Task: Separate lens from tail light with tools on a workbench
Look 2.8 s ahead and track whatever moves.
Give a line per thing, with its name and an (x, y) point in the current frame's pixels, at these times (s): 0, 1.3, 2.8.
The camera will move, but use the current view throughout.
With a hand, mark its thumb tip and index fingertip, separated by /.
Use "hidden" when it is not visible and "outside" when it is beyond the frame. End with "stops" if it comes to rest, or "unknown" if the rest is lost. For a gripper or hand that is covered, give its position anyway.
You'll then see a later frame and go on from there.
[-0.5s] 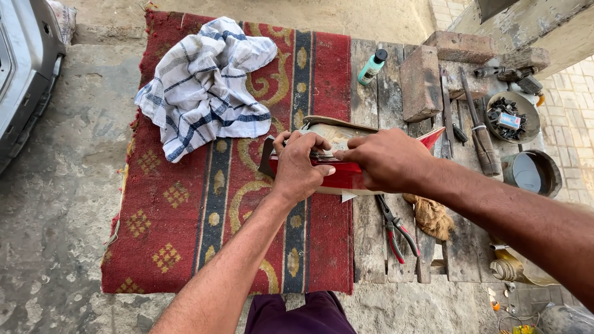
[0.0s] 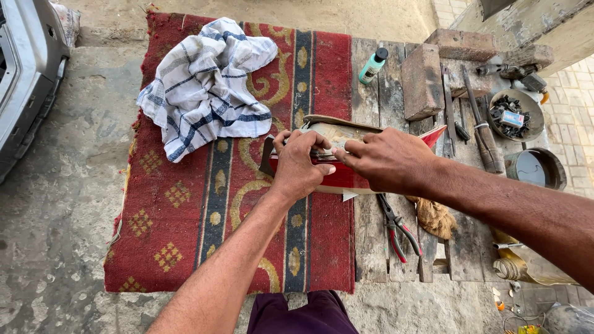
left hand: (335, 169)/(327, 150) (334, 170)/(327, 151) (321, 158)/(328, 150)

